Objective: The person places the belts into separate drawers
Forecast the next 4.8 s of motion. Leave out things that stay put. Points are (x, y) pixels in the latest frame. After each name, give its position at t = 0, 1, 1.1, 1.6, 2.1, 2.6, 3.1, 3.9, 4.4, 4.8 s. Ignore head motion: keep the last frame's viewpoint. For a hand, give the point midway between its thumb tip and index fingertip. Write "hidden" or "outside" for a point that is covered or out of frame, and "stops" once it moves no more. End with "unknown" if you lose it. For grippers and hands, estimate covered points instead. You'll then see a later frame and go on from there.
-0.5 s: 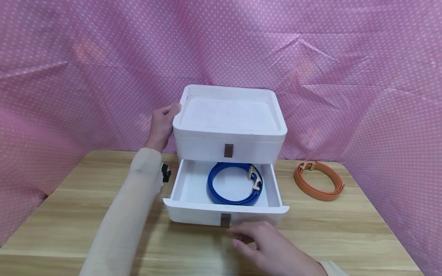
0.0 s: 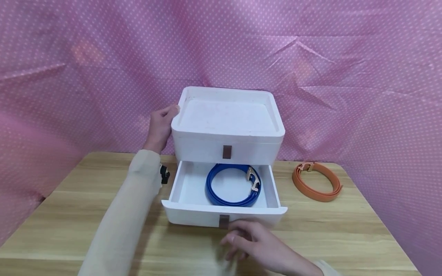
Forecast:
white plastic drawer with brown tab: (224, 209) (224, 209) (223, 209) (224, 205) (225, 203) (225, 202) (225, 199) (226, 197) (226, 195) (225, 194)
right hand: (222, 235) (214, 227) (214, 227) (214, 222) (215, 219) (215, 217) (215, 214) (217, 212) (218, 209) (217, 207)

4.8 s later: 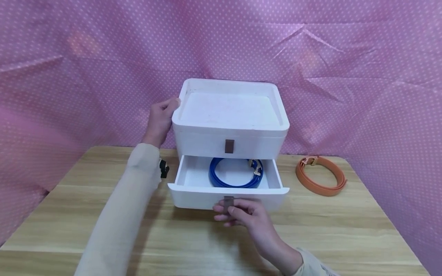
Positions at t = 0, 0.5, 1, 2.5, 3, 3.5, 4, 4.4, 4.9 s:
white plastic drawer with brown tab: (228, 191) (227, 191) (228, 190) (227, 184) (227, 184) (227, 182) (227, 179) stops
right hand: (220, 205) (219, 205) (220, 204) (219, 197) (219, 198) (220, 195) (220, 193) stops

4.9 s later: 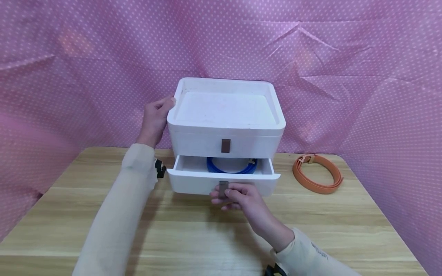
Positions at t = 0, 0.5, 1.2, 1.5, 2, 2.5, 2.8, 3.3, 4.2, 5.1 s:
right hand: (217, 190) (217, 189) (217, 189) (217, 188) (216, 186) (217, 186) (218, 184) (217, 183) stops

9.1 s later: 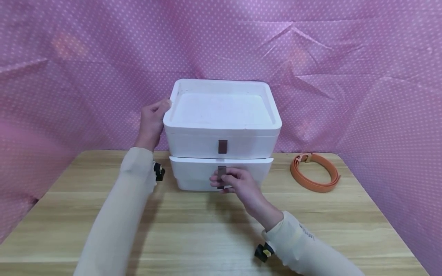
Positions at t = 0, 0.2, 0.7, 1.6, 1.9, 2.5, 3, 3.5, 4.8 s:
right hand: (214, 175) (215, 175) (215, 175) (216, 175) (216, 176) (216, 172) (217, 172) (229, 187) (219, 191)

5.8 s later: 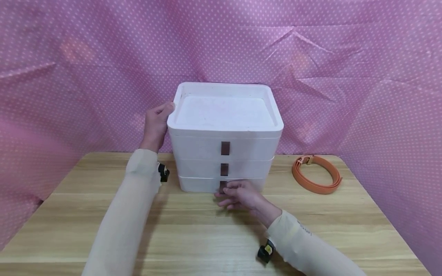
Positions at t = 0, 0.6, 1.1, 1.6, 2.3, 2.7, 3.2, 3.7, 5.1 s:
white plastic drawer with brown tab: (222, 186) (222, 187) (223, 187) (223, 189) (222, 190) (223, 191) (222, 193) (222, 194) (223, 202)
right hand: (220, 191) (220, 195) (220, 196) (219, 199) (219, 202) (220, 203) (220, 207) (220, 207) (221, 219)

